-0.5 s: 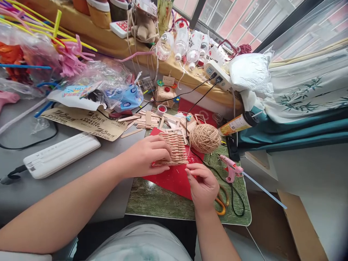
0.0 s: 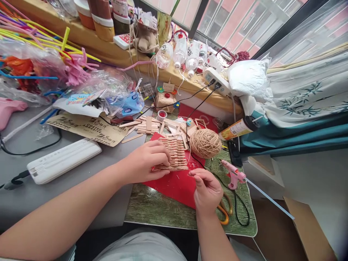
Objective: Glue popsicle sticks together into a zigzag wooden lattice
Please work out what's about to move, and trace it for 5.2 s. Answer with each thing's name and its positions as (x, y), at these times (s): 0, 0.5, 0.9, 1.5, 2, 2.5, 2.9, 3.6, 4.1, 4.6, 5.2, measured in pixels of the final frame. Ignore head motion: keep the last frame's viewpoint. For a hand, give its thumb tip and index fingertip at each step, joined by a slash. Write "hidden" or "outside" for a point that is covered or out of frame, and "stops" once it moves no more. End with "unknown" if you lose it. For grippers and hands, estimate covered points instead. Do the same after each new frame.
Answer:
left hand: (168, 171)/(167, 168) (168, 171)/(165, 168) (168, 172)/(165, 168) (170, 172)/(166, 168) (170, 170)/(166, 167) (168, 168)/(167, 168) (164, 167)/(169, 169) (161, 156)/(161, 154) (160, 147)/(153, 148) (141, 118)/(141, 121) (142, 124)/(140, 127)
right hand: (194, 175)/(195, 178) (198, 171)/(200, 175) (196, 171)/(190, 177) (182, 177)/(185, 167) (182, 176)/(185, 167) (181, 175)/(185, 167) (182, 174)/(185, 167) (184, 173)/(188, 166) stops

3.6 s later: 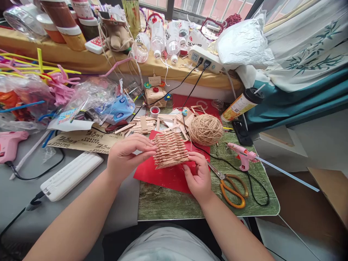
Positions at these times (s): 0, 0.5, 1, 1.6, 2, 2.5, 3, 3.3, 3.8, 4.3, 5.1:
zigzag popsicle stick lattice: (170, 149) (171, 150) (170, 149) (170, 149) (171, 149) (170, 149) (174, 150) (172, 150) (171, 148) (169, 148) (164, 145)
left hand: (155, 154)/(153, 152) (152, 145)/(146, 148) (128, 121)/(131, 123) (127, 127)/(129, 130) (138, 127)/(139, 120) (138, 147)/(141, 147) (170, 166)/(170, 137) (168, 166)/(170, 138) (169, 166)/(169, 138) (165, 164)/(168, 136) (164, 159)/(161, 130)
right hand: (186, 166)/(188, 158) (186, 167)/(189, 158) (187, 167)/(188, 158) (187, 167)/(188, 158) (188, 167)/(188, 158) (187, 167)/(188, 158) (189, 170)/(193, 173) (176, 171)/(192, 149) (176, 162)/(181, 147) (182, 163)/(182, 158) (173, 163)/(185, 143)

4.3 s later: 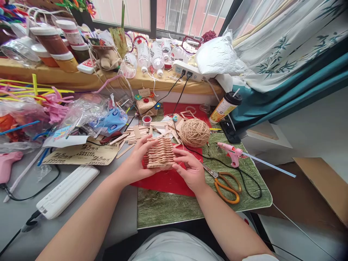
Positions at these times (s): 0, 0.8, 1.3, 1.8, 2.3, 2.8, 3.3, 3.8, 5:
left hand: (159, 168)/(159, 143) (157, 164)/(153, 138) (157, 168)/(151, 135) (159, 170)/(152, 137) (158, 171)/(152, 139) (160, 171)/(157, 143) (171, 208)/(183, 210) (131, 167)/(134, 161) (160, 166)/(157, 167)
right hand: (174, 166)/(174, 161) (167, 167)/(177, 147) (178, 167)/(180, 154) (177, 166)/(177, 156) (198, 158)/(201, 149) (207, 161)/(208, 154) (181, 221)/(169, 230) (193, 171)/(184, 166) (170, 165)/(170, 167)

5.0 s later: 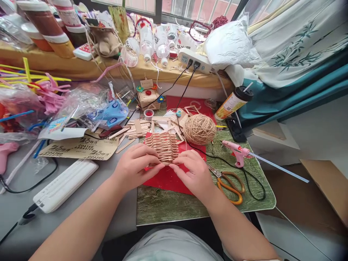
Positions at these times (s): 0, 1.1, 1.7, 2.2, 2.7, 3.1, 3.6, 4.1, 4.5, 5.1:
pink hot glue gun with long glue stick: (238, 152) (238, 152) (238, 149) (234, 178) (190, 188) (183, 187) (182, 187) (185, 187) (185, 188) (182, 186)
left hand: (162, 164)/(159, 165) (159, 165)/(159, 167) (157, 163)/(157, 166) (157, 162)/(157, 165) (158, 162)/(158, 165) (157, 161)/(158, 165) (157, 161)/(158, 166) (154, 165)/(155, 167) stops
right hand: (172, 163)/(173, 166) (243, 172)/(241, 174) (231, 155)/(235, 151) (221, 180)/(217, 174) (185, 191)/(187, 195) (181, 191)/(184, 195) (183, 192)/(182, 193) (186, 192)/(184, 193) (187, 192)/(183, 192) (185, 190)/(185, 191)

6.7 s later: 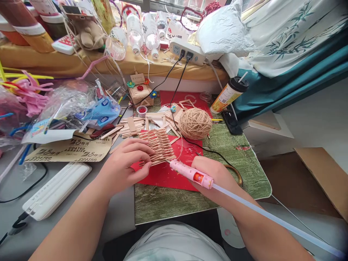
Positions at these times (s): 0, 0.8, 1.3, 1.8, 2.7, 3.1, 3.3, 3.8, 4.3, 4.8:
pink hot glue gun with long glue stick: (192, 175) (199, 173) (220, 162) (245, 146) (235, 146) stops
left hand: (147, 163)/(149, 165) (148, 163)/(150, 165) (149, 165)/(151, 166) (150, 166)/(155, 164) (152, 165)/(157, 156) stops
right hand: (191, 172)/(203, 181) (193, 172)/(208, 180) (208, 162)/(207, 162) (234, 146)/(236, 147) (229, 156)/(235, 149) (210, 176)/(207, 175) (183, 161)/(179, 154) (170, 162)/(172, 155) (175, 160)/(170, 154) (170, 167)/(164, 161)

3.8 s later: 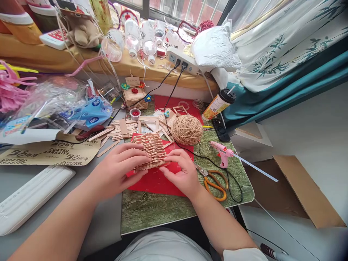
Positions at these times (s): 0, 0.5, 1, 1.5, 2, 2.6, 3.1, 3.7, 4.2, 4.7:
left hand: (143, 170)/(150, 163) (143, 170)/(151, 162) (144, 170)/(150, 163) (145, 172)/(150, 164) (144, 172)/(147, 169) (145, 172)/(142, 168) (144, 171)/(144, 167) stops
right hand: (162, 167)/(164, 160) (166, 165)/(162, 159) (161, 173)/(155, 166) (157, 173)/(153, 168) (157, 174)/(150, 167) (156, 176)/(148, 168) (166, 173)/(164, 162) (169, 173)/(166, 162) (174, 171)/(170, 161) (182, 170)/(184, 172)

